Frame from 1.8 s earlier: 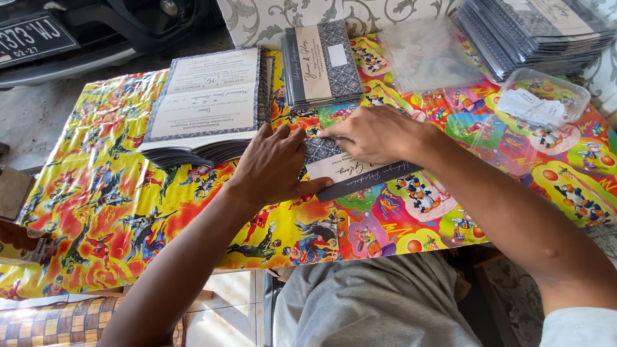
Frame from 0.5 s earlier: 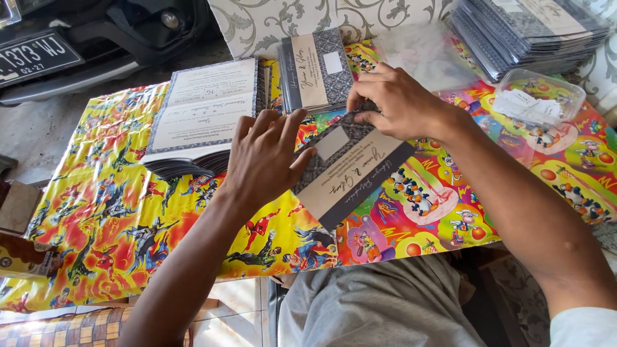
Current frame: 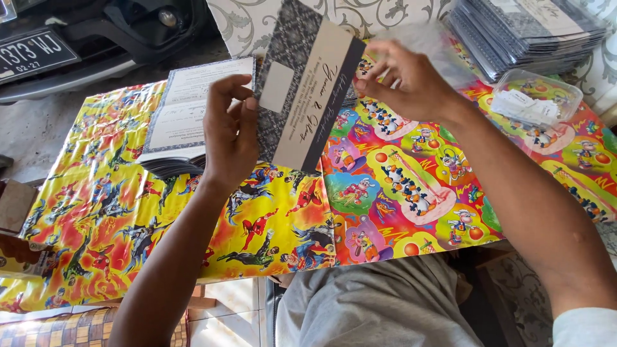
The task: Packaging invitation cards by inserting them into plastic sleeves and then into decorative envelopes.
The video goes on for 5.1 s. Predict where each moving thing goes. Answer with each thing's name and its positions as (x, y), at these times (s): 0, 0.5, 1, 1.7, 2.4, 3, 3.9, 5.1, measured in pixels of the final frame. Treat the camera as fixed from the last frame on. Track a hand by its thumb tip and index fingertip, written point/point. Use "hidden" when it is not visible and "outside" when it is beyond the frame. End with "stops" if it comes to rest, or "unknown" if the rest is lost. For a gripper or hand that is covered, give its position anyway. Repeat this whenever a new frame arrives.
navy and cream folded invitation card: (307, 89) (294, 94) (257, 144) (254, 160) stops
clear plastic sleeve: (422, 56) (422, 56) (422, 56) (417, 57) (418, 60) (415, 59) (359, 80) (339, 70)
left hand: (251, 101)/(251, 86) (251, 94)/(220, 68) (228, 111)/(213, 72) (256, 123)/(234, 104) (262, 126)/(242, 107) (264, 129)/(244, 108) (339, 132)/(331, 37) (288, 79)/(280, 84)
right hand: (358, 88)/(360, 55) (327, 116)/(322, 110) (319, 122)/(314, 105) (413, 96)/(414, 79) (437, 77)/(454, 50) (404, 70)/(451, 43) (333, 103)/(349, 89) (371, 51)/(393, 39)

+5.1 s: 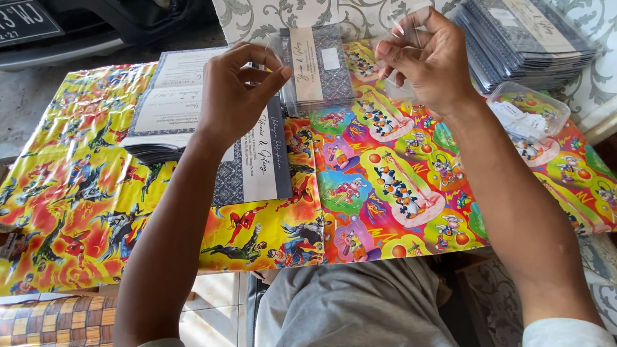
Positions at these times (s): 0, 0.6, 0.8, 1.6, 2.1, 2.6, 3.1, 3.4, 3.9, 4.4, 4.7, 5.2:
clear plastic sleeve: (345, 64) (344, 64) (346, 64) (345, 61) (347, 59) (343, 71) (318, 147) (315, 158) (321, 160) stops
left hand: (290, 69)/(281, 74) (289, 76)/(263, 68) (293, 81)/(276, 76) (288, 79)/(274, 89) (275, 74)/(266, 70) (266, 81)/(269, 74) (300, 97)/(305, 92) (291, 99)/(300, 92) (314, 99)/(302, 73) (340, 114)/(321, 87) (328, 103)/(318, 93) (339, 119)/(329, 90)
right hand: (376, 49)/(399, 39) (384, 44)/(402, 35) (382, 42)/(402, 35) (384, 42)/(405, 35) (388, 43)/(410, 27) (391, 50)/(410, 24) (335, 95)/(329, 44) (334, 97)/(327, 91) (341, 85)/(334, 81) (341, 81)/(332, 73) (335, 87)/(330, 80) (343, 82)/(339, 77)

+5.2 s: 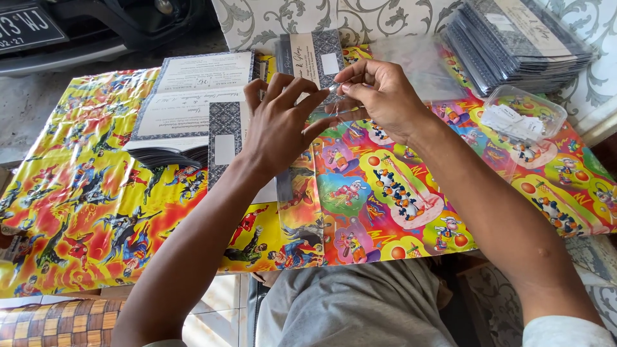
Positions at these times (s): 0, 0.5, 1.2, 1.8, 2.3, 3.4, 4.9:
navy and cream folded invitation card: (247, 152) (247, 152) (247, 152) (247, 152) (273, 142) (339, 106) (362, 67)
clear plastic sleeve: (320, 164) (321, 164) (282, 160) (250, 148) (244, 152) (254, 176) (254, 156)
left hand: (338, 122)/(328, 94) (339, 128)/(328, 114) (276, 114)/(285, 112) (235, 99)/(235, 104) (231, 101)/(231, 103) (267, 113)/(265, 112) (310, 132)/(310, 125)
right hand: (341, 86)/(338, 82) (350, 84)/(343, 81) (334, 113)/(325, 108) (306, 143)/(281, 140) (302, 136)/(299, 122) (373, 99)/(364, 79) (396, 39)/(396, 29)

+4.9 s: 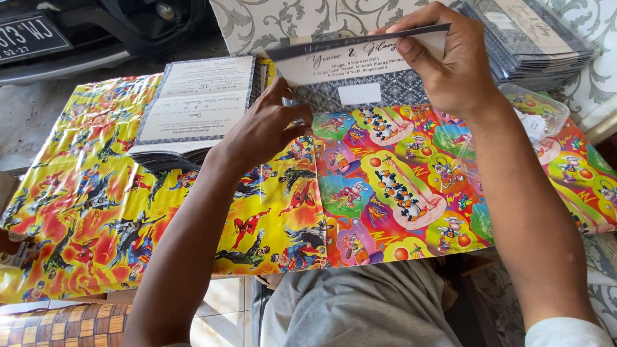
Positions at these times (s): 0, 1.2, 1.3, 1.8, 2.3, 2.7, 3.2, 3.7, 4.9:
navy and cream folded invitation card: (359, 69) (375, 81) (375, 81) (372, 94) (372, 97) (369, 103) (356, 110) (359, 105) (368, 93)
clear plastic sleeve: (255, 159) (243, 137) (243, 137) (242, 136) (239, 135) (236, 137) (234, 142) (230, 144) (202, 161)
left hand: (310, 134)/(310, 127) (287, 111)/(283, 90) (285, 110)/(281, 86) (284, 115)/(289, 81) (288, 112)/(295, 82) (293, 111)/(298, 83) (299, 109)/(308, 86) (305, 123)/(288, 62) (272, 140)/(276, 108)
right hand: (394, 40)/(393, 30) (410, 46)/(406, 27) (407, 52)/(411, 30) (397, 63)/(400, 44) (396, 66)/(396, 49) (389, 74)/(382, 56) (374, 81)/(368, 64) (378, 79)/(380, 70) (395, 62)/(394, 48)

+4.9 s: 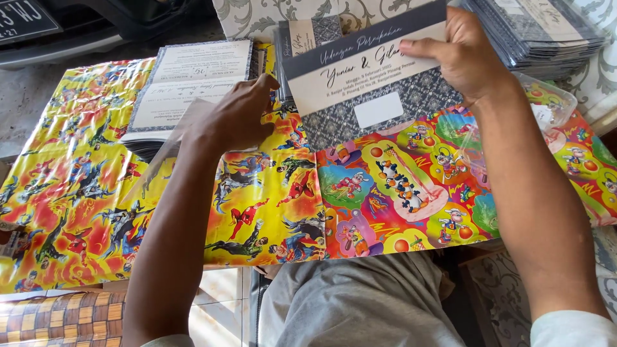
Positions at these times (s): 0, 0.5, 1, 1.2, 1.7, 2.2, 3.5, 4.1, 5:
navy and cream folded invitation card: (372, 79) (369, 80) (380, 106) (383, 106) (383, 107) (384, 102) (384, 102) (382, 102) (382, 114)
clear plastic sleeve: (198, 149) (249, 151) (256, 161) (258, 156) (257, 157) (257, 157) (270, 183) (271, 184) (274, 195)
left hand: (270, 129)/(275, 95) (295, 101)/(306, 96) (308, 135)/(300, 98) (321, 170)/(305, 123) (316, 135)/(301, 115) (302, 128)/(300, 102) (311, 158)/(323, 108) (315, 156)/(324, 108) (318, 146)/(305, 149)
right hand: (401, 46)/(400, 31) (401, 46)/(401, 26) (396, 78)/(390, 67) (400, 80)/(393, 71) (399, 82)/(394, 74) (400, 74)/(395, 63) (403, 69)/(398, 44) (401, 67)/(391, 29) (395, 85)/(388, 63)

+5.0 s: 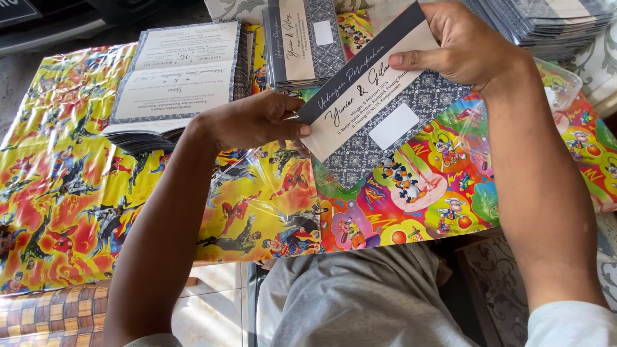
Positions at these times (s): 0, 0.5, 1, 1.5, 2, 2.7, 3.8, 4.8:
navy and cream folded invitation card: (378, 98) (371, 100) (357, 98) (342, 89) (318, 44) (315, 48) (306, 43) (297, 70)
clear plastic sleeve: (265, 188) (265, 194) (283, 177) (273, 168) (287, 136) (283, 133) (282, 136) (285, 126)
left hand: (311, 134)/(297, 138) (316, 147)/(319, 148) (312, 92)/(297, 112) (302, 83)/(304, 92) (274, 53)/(279, 47) (269, 52)/(278, 43) (264, 50)/(278, 45) (267, 48)/(264, 35)
right hand: (392, 66)/(384, 42) (386, 70)/(374, 34) (372, 62)/(369, 47) (371, 40)/(361, 17) (345, 88)/(342, 46) (348, 101)/(344, 76) (342, 87)/outside (346, 72)/outside

